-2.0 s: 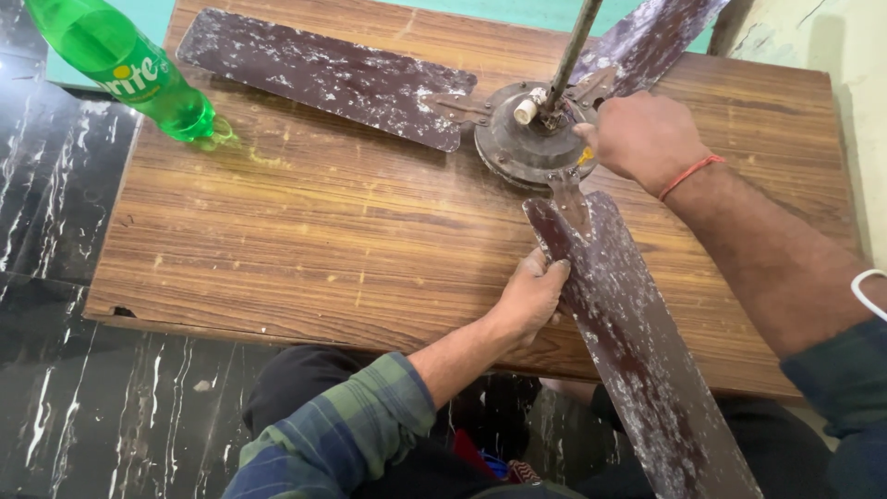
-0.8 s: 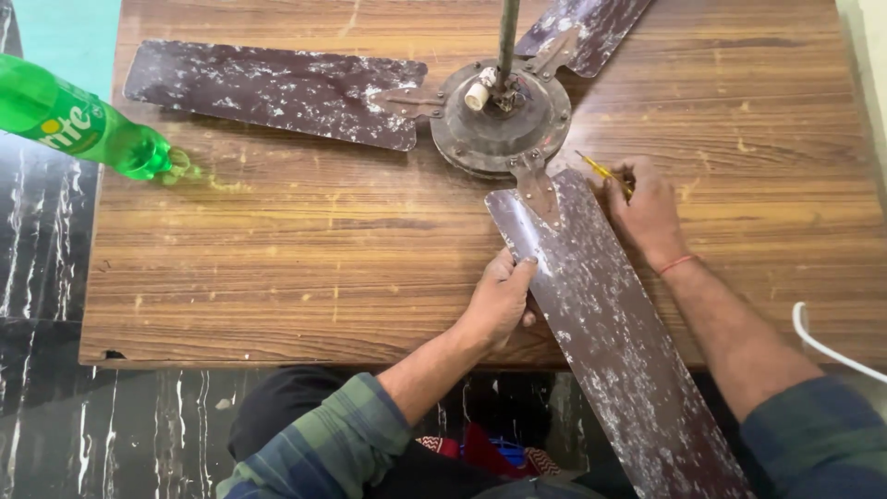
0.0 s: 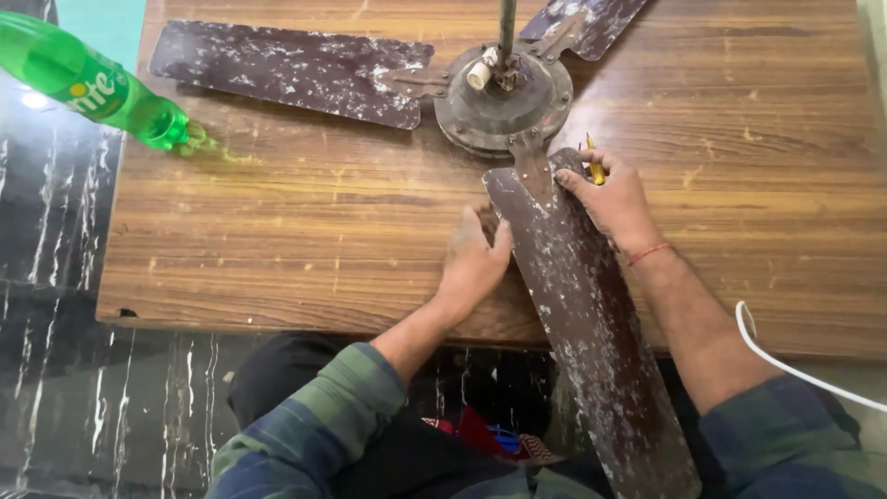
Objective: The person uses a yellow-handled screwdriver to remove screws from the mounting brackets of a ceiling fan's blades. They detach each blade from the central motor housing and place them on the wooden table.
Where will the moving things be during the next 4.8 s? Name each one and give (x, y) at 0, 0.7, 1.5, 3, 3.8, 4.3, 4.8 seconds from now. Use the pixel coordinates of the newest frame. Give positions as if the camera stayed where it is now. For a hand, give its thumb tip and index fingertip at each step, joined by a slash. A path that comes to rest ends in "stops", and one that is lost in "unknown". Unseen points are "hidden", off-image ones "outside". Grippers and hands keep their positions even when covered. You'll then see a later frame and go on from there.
small dark screw: (535, 134) (535, 134) (535, 134) (525, 152) (526, 152) (660, 154) (684, 174)
left hand: (509, 227)/(490, 208) (513, 211)/(502, 162) (504, 209)/(516, 173) (507, 221)/(533, 186) stops
right hand: (560, 174)/(574, 159) (558, 190)/(582, 168) (560, 189)/(587, 177) (522, 151)/(541, 148) (532, 151)/(533, 152) (653, 156)/(653, 156) (685, 188)/(687, 183)

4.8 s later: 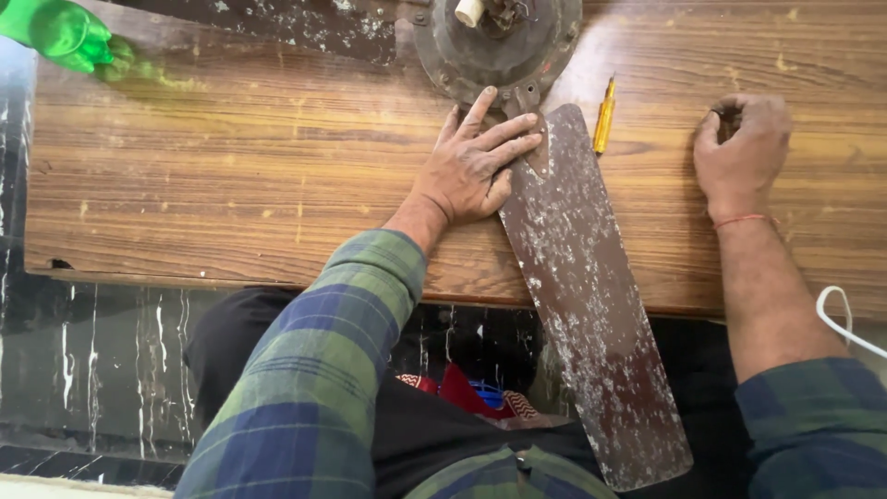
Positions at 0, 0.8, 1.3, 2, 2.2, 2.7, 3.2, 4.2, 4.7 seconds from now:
small dark screw: (506, 96) (502, 95) (505, 95) (502, 95) (499, 94) (501, 95) (601, 67) (740, 101) (739, 102)
right hand: (719, 130)/(723, 124) (498, 98)/(522, 93) (509, 105)/(513, 89) (499, 101)/(515, 95) (509, 100)/(507, 99) (498, 105)/(512, 90) (601, 71)/(602, 74) (743, 121)/(749, 110) (744, 122)/(747, 122)

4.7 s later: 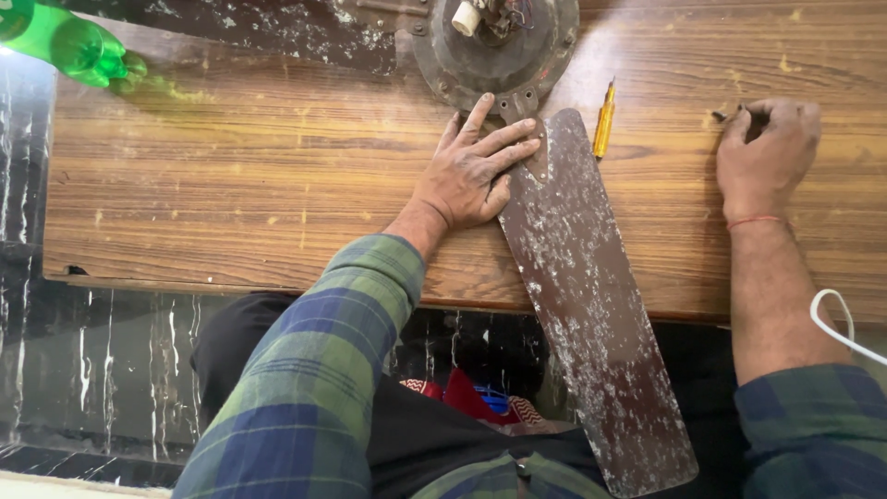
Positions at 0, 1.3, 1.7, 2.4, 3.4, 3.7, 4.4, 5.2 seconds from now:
small dark screw: (718, 115) hidden hidden hidden (640, 96) (640, 96) (661, 98) (661, 98)
small dark screw: (741, 108) hidden hidden hidden hidden hidden (705, 99) (705, 99)
right hand: (747, 129)/(751, 129) (675, 83)/(671, 73) (678, 98)/(679, 100) (674, 95)/(676, 92) (652, 98)/(673, 95) (652, 99)/(674, 95) (781, 68)/(771, 64) (610, 258)/(623, 230)

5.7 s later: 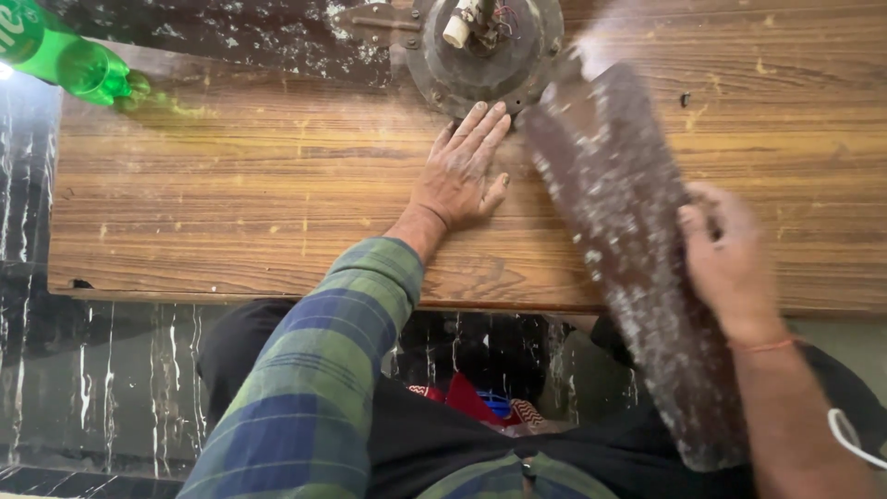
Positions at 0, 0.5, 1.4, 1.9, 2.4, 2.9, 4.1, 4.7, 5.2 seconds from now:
paint-speckled brown fan blade: (635, 249) (813, 138) outside stops
small dark screw: (643, 98) (643, 98) (643, 98) (641, 91) (673, 66) stops
small dark screw: (685, 100) (685, 100) (685, 100) (685, 100) (685, 100) (685, 100) (683, 79) (677, 87) (677, 87)
right hand: (689, 210)/(695, 188) (841, 73)/(855, 53) (784, 79)/(791, 81) (643, 89)/(652, 95) (676, 65)/(681, 61) (695, 84)/(707, 77) (684, 86)/(686, 77) outside outside

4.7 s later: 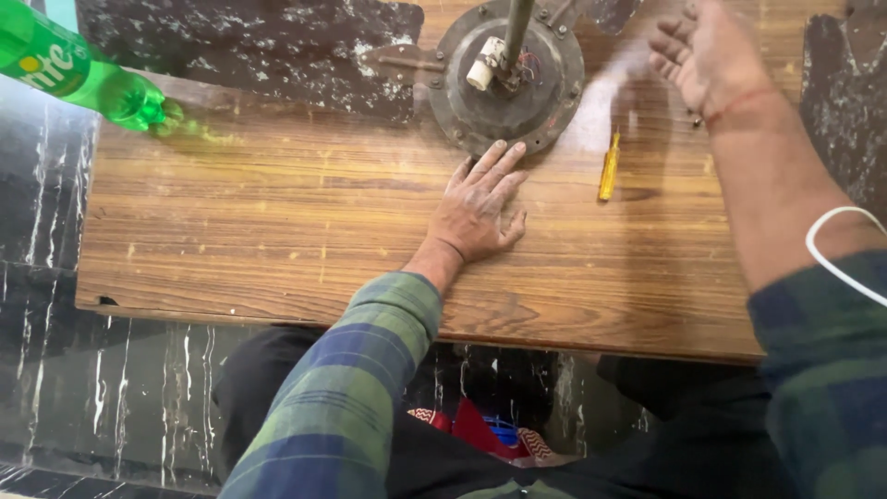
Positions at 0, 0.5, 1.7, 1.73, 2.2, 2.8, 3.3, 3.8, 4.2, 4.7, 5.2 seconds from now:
yellow-handled screwdriver: (610, 166) (610, 166) (610, 166) (610, 166) (610, 166) (610, 166) (610, 166) (610, 166) (610, 166) (636, 165) (585, 136)
ceiling fan motor with rod and blades: (506, 82) (508, 78) (517, 104) (517, 105) (512, 112) (517, 120) (524, 132) (509, 152) stops
left hand: (520, 213)/(523, 174) (519, 211)/(521, 169) (523, 172)/(455, 120) (525, 171)/(455, 120) (552, 180)/(454, 122) (545, 172)/(451, 120) (542, 205)/(480, 152) (558, 261)/(566, 236) (551, 281)/(559, 242) (538, 287)/(548, 250) (531, 273)/(555, 232)
right hand: outside/(676, 13) outside (658, 235)/(650, 240) (655, 239)/(647, 244) (676, 272)/(651, 276) (696, 312)/(676, 323) (606, 362)/(574, 369) (590, 342)/(547, 355) (632, 178)/(638, 184) (626, 158)/(645, 167) (573, 152)/(587, 136)

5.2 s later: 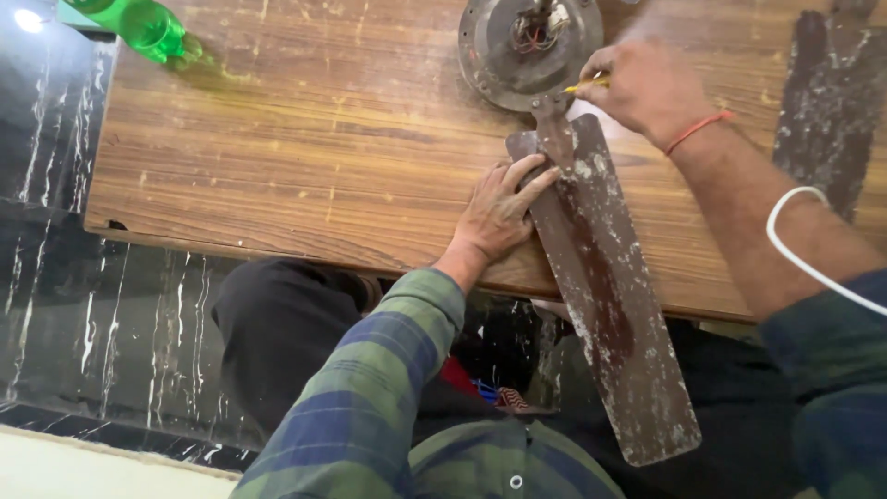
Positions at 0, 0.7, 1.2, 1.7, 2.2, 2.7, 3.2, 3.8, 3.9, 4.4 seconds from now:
yellow-handled screwdriver: (588, 86) (567, 88) (569, 89) (569, 88) (571, 92) (571, 89) (570, 83) (569, 89) (570, 82) (555, 85)
left hand: (526, 216)/(553, 174) (540, 200)/(553, 167) (532, 185)/(554, 156) (538, 185)/(554, 159) (540, 186)/(552, 160) (543, 186)/(551, 159) (541, 183)/(552, 158) (543, 189)/(552, 158) stops
right hand: (576, 96)/(590, 83) (568, 87)/(580, 76) (567, 80)/(603, 83) (576, 83)/(582, 73) (562, 88)/(591, 80) (574, 81)/(576, 71) (569, 74)/(575, 64) (572, 77)/(584, 73) (586, 83)/(582, 72) (554, 92)/(560, 75)

